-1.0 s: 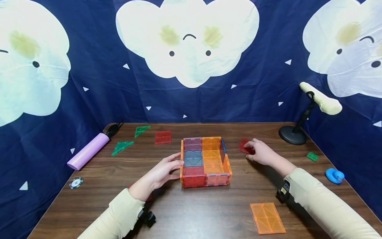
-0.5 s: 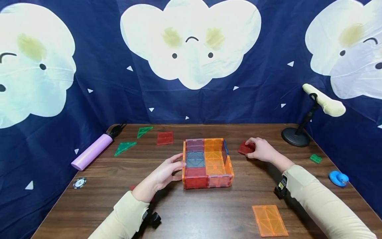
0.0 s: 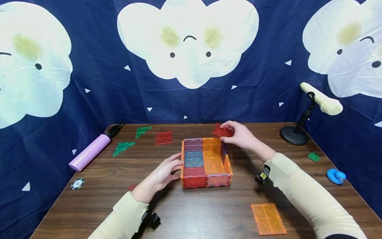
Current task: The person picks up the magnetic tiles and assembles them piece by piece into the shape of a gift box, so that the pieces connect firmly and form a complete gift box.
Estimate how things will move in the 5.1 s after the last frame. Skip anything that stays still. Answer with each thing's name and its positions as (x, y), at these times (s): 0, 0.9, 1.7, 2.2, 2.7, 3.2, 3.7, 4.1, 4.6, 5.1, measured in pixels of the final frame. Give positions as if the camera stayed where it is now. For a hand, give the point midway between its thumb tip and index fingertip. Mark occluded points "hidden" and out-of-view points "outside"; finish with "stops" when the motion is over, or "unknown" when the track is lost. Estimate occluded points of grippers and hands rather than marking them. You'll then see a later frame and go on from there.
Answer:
red square magnetic tile: (223, 131) (191, 147) stops
orange square magnetic tile: (268, 219) (268, 219) (268, 219) (269, 219) (252, 186) (250, 174) (226, 143) (213, 145) stops
red square magnetic tile: (133, 189) (133, 189) (133, 189) (133, 189) (133, 189) (133, 189) (133, 189) (133, 189) (133, 189) (143, 194)
left hand: (178, 158) (178, 159) (177, 147) (178, 147) (178, 146) (178, 146) (178, 146) (178, 146) (167, 153) (142, 198)
right hand: (216, 134) (185, 151) (220, 157) (251, 198) (243, 180) (242, 174) (219, 145) (206, 147) (210, 144) (214, 140)

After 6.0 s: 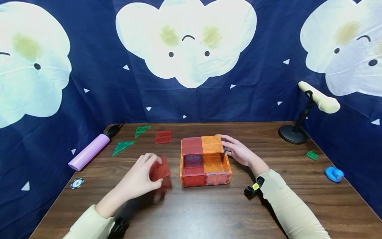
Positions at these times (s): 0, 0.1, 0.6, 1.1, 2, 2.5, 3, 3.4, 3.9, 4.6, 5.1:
orange square magnetic tile: (213, 144) (213, 144) (213, 144) (213, 144) (213, 144) (213, 144) (213, 144) (213, 144) (213, 144) (213, 144) (205, 140)
red square magnetic tile: (160, 169) (168, 165) (194, 164) (194, 164) (193, 164) (193, 164) (193, 164) (193, 164) (193, 164) (193, 164) (204, 166)
red square magnetic tile: (164, 137) (164, 137) (164, 137) (164, 137) (166, 141) (167, 144) (176, 132) (211, 153) (219, 162) (216, 163) (220, 153)
left hand: (156, 173) (164, 170) (191, 168) (191, 165) (159, 148) (161, 147) (173, 134) (208, 155) (218, 165) (181, 138) (176, 150)
right hand: (215, 138) (215, 139) (214, 139) (215, 139) (214, 139) (215, 139) (215, 139) (215, 139) (215, 139) (220, 159) (224, 155)

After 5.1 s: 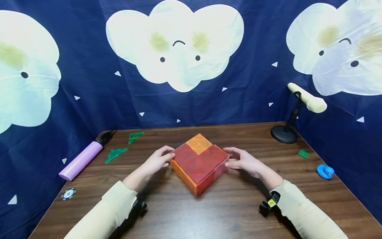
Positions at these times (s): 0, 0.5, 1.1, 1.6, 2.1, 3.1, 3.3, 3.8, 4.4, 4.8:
red square magnetic tile: (184, 155) (189, 163) (192, 166) stops
orange square magnetic tile: (199, 143) (193, 146) (191, 148) (192, 145) stops
red square magnetic tile: (199, 169) (211, 169) (215, 165) stops
red square magnetic tile: (214, 155) (214, 150) (212, 147) stops
green triangular magnetic tile: (115, 154) (115, 154) (115, 154) (115, 154) (123, 153) (145, 164) (146, 164) (167, 143) (193, 151) (193, 151)
left hand: (170, 154) (167, 157) (177, 166) (141, 156) (120, 160) (137, 166) (137, 165) (155, 145) (185, 150) (186, 151)

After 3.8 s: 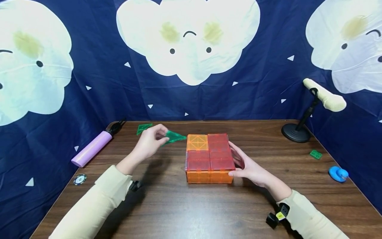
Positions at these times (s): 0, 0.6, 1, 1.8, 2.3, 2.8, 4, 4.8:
green triangular magnetic tile: (174, 137) (201, 146) stops
green triangular magnetic tile: (143, 127) (143, 127) (143, 127) (151, 124) (158, 134) (160, 140) (180, 128) (222, 140)
left hand: (163, 138) (192, 145) (193, 145) (147, 130) (156, 141) (151, 140) (170, 129) (212, 138)

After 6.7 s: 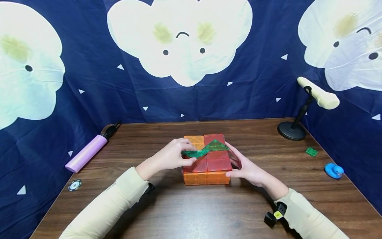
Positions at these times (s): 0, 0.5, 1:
left hand: (192, 157) (189, 145) (184, 146)

